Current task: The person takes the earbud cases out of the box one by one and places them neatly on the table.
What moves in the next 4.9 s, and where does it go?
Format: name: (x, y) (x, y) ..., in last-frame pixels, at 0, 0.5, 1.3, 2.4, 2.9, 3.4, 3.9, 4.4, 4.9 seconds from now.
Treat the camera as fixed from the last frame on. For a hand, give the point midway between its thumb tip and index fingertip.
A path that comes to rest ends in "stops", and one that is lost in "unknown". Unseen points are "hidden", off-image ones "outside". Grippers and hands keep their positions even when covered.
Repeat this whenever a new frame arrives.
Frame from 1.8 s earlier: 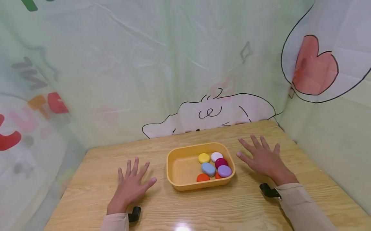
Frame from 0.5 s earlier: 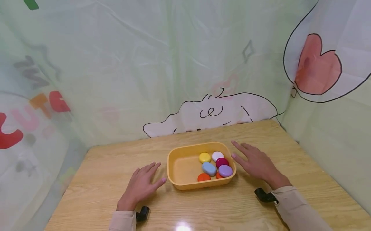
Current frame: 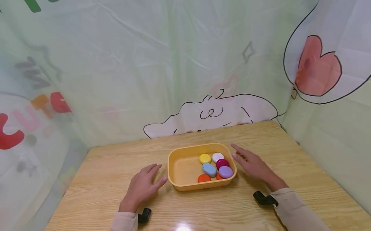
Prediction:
left hand: (172, 171) (175, 171) (173, 167) (190, 156) (198, 154) (203, 153) (207, 151) (214, 154) (213, 155)
right hand: (240, 149) (239, 151) (234, 155) (234, 157) stops

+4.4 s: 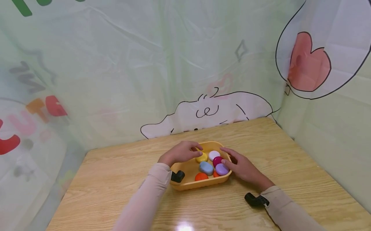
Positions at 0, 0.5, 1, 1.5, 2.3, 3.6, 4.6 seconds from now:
yellow round earbud case: (202, 157) (202, 157) (203, 157) (204, 157) (205, 158) (202, 152) (193, 150)

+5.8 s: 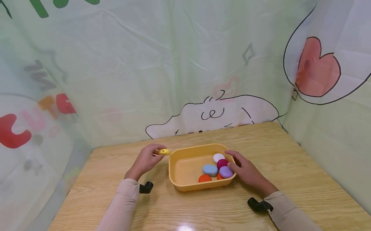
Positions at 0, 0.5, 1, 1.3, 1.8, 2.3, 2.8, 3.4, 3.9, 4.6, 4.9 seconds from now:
yellow round earbud case: (164, 152) (149, 157) (145, 161) stops
left hand: (174, 152) (159, 158) (155, 161) (156, 163) (156, 163) (166, 159) (173, 155) (185, 152) (198, 157) (210, 170) (210, 174)

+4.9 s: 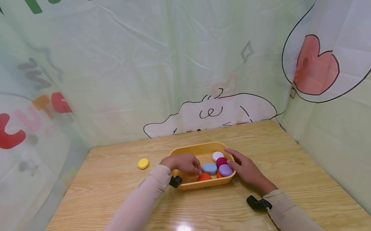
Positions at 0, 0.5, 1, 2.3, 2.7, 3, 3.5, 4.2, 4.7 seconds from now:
orange round earbud case: (205, 178) (205, 178) (205, 178) (200, 176) (194, 170) (192, 164) (181, 154) (176, 153) (165, 150)
left hand: (209, 173) (209, 177) (209, 178) (207, 174) (203, 168) (202, 162) (191, 151) (185, 149) (175, 148)

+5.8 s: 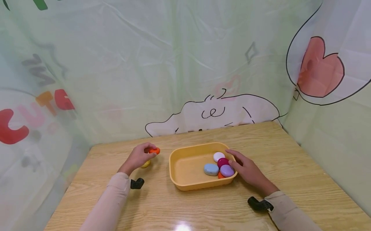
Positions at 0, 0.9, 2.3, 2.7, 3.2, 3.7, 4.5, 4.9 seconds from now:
orange round earbud case: (154, 151) (157, 159) stops
left hand: (166, 152) (168, 159) (171, 148) (175, 145) (182, 143) (195, 147) (218, 153) (225, 160)

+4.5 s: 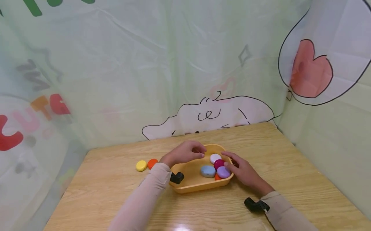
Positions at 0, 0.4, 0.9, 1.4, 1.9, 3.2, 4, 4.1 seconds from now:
lavender round earbud case: (223, 172) (223, 172) (223, 172) (223, 172) (224, 173) (207, 159) (194, 154) (192, 153)
left hand: (214, 154) (221, 161) (227, 167) (233, 173) (234, 174) (218, 159) (205, 154) (202, 153)

